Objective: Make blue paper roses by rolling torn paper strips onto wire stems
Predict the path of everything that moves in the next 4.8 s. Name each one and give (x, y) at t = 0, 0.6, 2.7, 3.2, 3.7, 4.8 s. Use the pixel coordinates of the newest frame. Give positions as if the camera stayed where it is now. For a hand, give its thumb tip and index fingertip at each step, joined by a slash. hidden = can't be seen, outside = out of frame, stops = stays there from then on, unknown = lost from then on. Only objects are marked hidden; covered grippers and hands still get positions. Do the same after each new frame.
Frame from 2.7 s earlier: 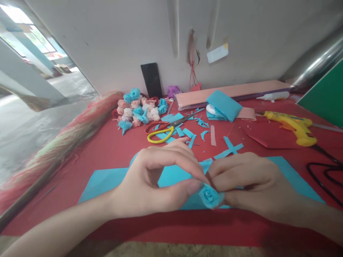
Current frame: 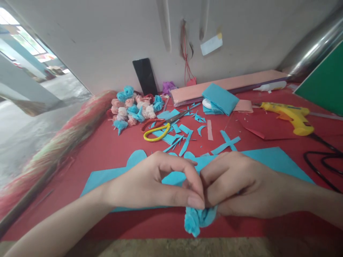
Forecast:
blue paper rose on wire stem: (196, 219) (196, 208) (196, 169) (196, 172) (195, 210) (194, 223)
left hand: (204, 213)/(197, 210) (198, 195)/(202, 198) unknown
right hand: (204, 208)/(205, 230) (203, 197)/(205, 214) (208, 173)/(211, 190) (192, 185)/(211, 197) (199, 221)/(205, 223) (206, 226)/(212, 234)

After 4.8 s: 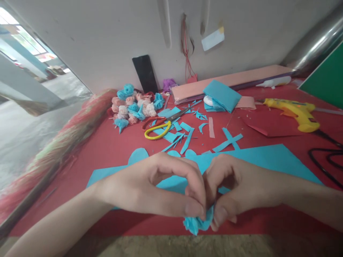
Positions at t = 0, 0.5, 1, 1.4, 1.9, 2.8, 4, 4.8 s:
blue paper rose on wire stem: (196, 222) (200, 196) (197, 164) (198, 163) (192, 169) (193, 176) (192, 180) (198, 177)
left hand: (204, 220)/(198, 229) (209, 206)/(216, 197) (208, 181)/(214, 156) (208, 178)/(215, 156) (207, 184)/(208, 157) (206, 193)/(213, 160) (201, 183)/(207, 159) (194, 181)/(204, 147)
right hand: (209, 225)/(215, 233) (204, 204)/(208, 212) (197, 182)/(204, 194) (197, 183)/(202, 194) (193, 185)/(201, 198) (189, 194)/(215, 218) (204, 183)/(205, 206) (197, 188)/(201, 196)

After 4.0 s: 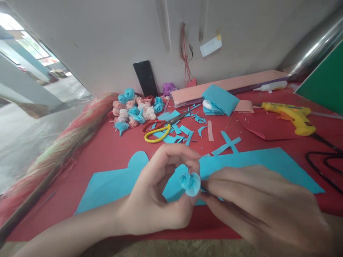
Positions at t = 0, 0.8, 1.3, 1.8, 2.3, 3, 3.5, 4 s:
blue paper rose on wire stem: (190, 183) (195, 180) (205, 169) (203, 170) (201, 168) (198, 160) stops
left hand: (198, 187)/(203, 164) (192, 184)/(200, 153) (196, 172)/(198, 179) (196, 172)/(199, 179) (201, 177)/(202, 188) (197, 168)/(196, 178) (194, 162)/(195, 169) (195, 167)/(195, 174)
right hand: (201, 187)/(203, 209) (194, 191)/(198, 199) (195, 174)/(199, 192) (194, 173)/(194, 191) (192, 175)/(199, 185) (190, 177)/(199, 176) (191, 178)/(199, 173) (191, 178)/(203, 174)

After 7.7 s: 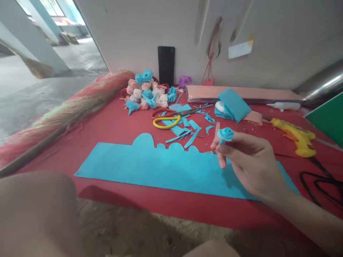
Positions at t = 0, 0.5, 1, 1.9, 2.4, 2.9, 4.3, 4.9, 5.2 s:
blue paper rose on wire stem: (225, 136) (226, 136) (228, 133) (211, 131) (204, 138) (213, 173) (228, 125) (231, 140) (229, 140)
right hand: (216, 147)/(221, 145) (215, 148)/(221, 142) (219, 145)/(222, 142) (209, 141)/(213, 145) (202, 147)/(204, 154) (202, 188)/(195, 189) (222, 139)/(221, 147) (236, 151)/(232, 158) (231, 134)/(214, 137)

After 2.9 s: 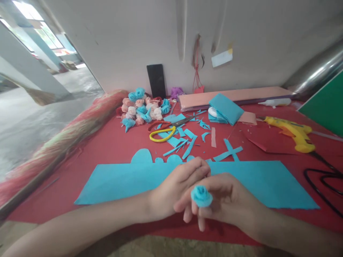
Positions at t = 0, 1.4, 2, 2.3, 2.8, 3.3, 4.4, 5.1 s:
blue paper rose on wire stem: (202, 196) (211, 142) (219, 155) (217, 156) (215, 135) (205, 146) stops
left hand: (213, 166)/(208, 180) (209, 186)/(211, 190) (212, 177)/(200, 188) (211, 172)/(196, 190) (177, 150)/(168, 166) (173, 161)/(179, 154) (173, 161)/(178, 155) (177, 159)/(178, 161)
right hand: (192, 213)/(184, 215) (208, 157)/(207, 165) (216, 173)/(215, 179) (213, 154)/(200, 156) (212, 146)/(213, 153) (206, 154)/(204, 161) stops

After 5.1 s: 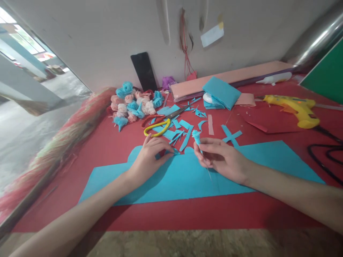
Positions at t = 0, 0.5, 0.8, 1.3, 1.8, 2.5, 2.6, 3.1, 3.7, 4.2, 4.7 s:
blue paper rose on wire stem: (197, 137) (196, 136) (196, 136) (195, 138) (217, 182) (241, 135) (237, 142) hidden (224, 159) (223, 157) (209, 136)
rounded blue paper petal: (172, 153) (172, 153) (173, 152) (169, 148) (170, 144) hidden hidden hidden hidden hidden hidden
left hand: (171, 153)/(173, 155) (170, 151)/(172, 153) (170, 151)/(172, 156) (163, 144)/(164, 143) (164, 139)/(162, 139) (208, 144)/(214, 123) (204, 137)/(216, 138) unknown
right hand: (198, 147)/(199, 154) (196, 146)/(197, 152) (197, 146)/(196, 152) (195, 147)/(196, 154) (203, 162)/(190, 175) (209, 144)/(202, 137) (209, 147)/(201, 141) (204, 159)/(186, 162) (208, 158)/(187, 161) (201, 154)/(209, 131) (199, 156)/(207, 154)

